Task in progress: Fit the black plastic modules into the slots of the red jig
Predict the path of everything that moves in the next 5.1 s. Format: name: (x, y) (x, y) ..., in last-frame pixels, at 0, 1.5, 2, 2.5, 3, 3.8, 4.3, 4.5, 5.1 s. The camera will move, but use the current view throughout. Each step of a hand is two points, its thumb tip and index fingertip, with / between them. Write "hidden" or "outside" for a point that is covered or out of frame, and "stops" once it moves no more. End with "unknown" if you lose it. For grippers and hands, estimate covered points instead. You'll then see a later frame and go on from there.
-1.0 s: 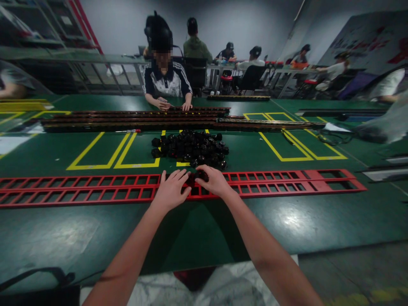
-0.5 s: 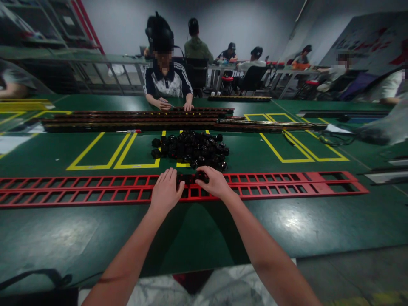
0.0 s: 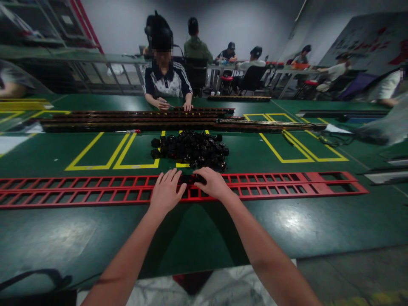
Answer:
black plastic module: hidden (210, 168) (206, 171) (206, 173) (203, 175) (203, 177) stops
right hand: (196, 183)/(193, 174) (211, 170)/(206, 169) (209, 177)/(200, 170) (203, 176)/(202, 171) (201, 177)/(198, 170) (198, 175)/(201, 174) (196, 176)/(197, 170) (194, 179)/(195, 170) (198, 175)/(196, 175)

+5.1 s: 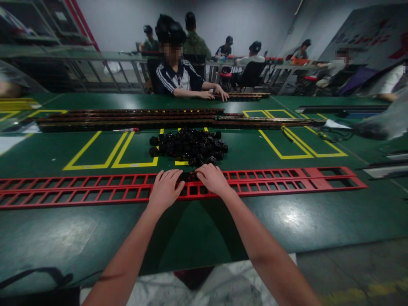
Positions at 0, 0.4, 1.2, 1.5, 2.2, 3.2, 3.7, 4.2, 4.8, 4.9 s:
right hand: (197, 173)/(195, 172) (197, 173)/(195, 172) (199, 170)/(199, 168) (204, 166)/(205, 163) (205, 167)/(204, 161) (205, 169)/(203, 165) (205, 168)/(203, 162) (206, 169)/(204, 165) (209, 164)/(205, 164) (209, 165)/(207, 166)

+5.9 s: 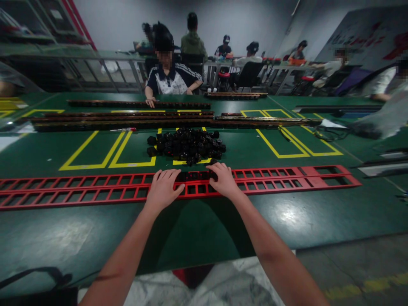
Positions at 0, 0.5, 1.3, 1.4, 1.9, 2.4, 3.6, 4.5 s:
black plastic module: (213, 175) (210, 174) (204, 173) stops
black plastic module: hidden hidden hidden (157, 147) (153, 163) (174, 182) hidden hidden
left hand: (182, 183)/(180, 171) (182, 183)/(181, 171) (167, 158)/(167, 150) (162, 152)/(161, 142) (153, 164)/(155, 155) (172, 188)/(173, 174) (185, 190)/(188, 187) (185, 186)/(185, 184)

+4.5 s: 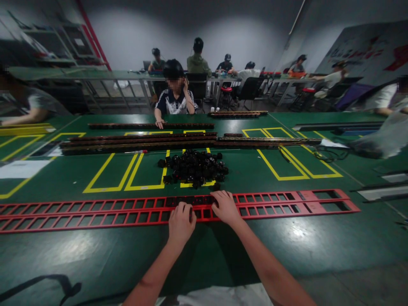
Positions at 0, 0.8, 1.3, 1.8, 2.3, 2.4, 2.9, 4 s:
black plastic module: hidden hidden hidden hidden (172, 178) (168, 178) (165, 206) (177, 215)
left hand: (191, 212)/(191, 209) (192, 210)/(192, 207) (200, 198)/(192, 211) (193, 196)/(186, 210) (177, 180)/(177, 178) (172, 180)/(172, 176) (171, 207)/(169, 198) (178, 218)/(179, 204)

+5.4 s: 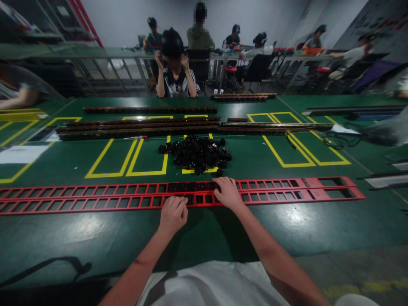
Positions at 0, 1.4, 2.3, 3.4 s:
left hand: (184, 205)/(189, 200) (192, 202)/(195, 194) (191, 205)/(191, 202) (192, 208)/(193, 198)

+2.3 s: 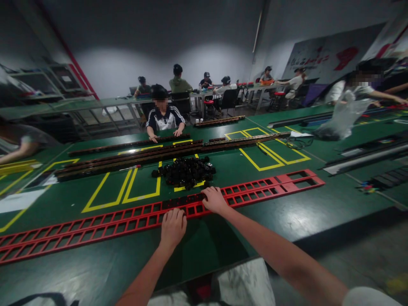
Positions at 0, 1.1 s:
right hand: (205, 198)/(202, 194) (202, 194)/(203, 185)

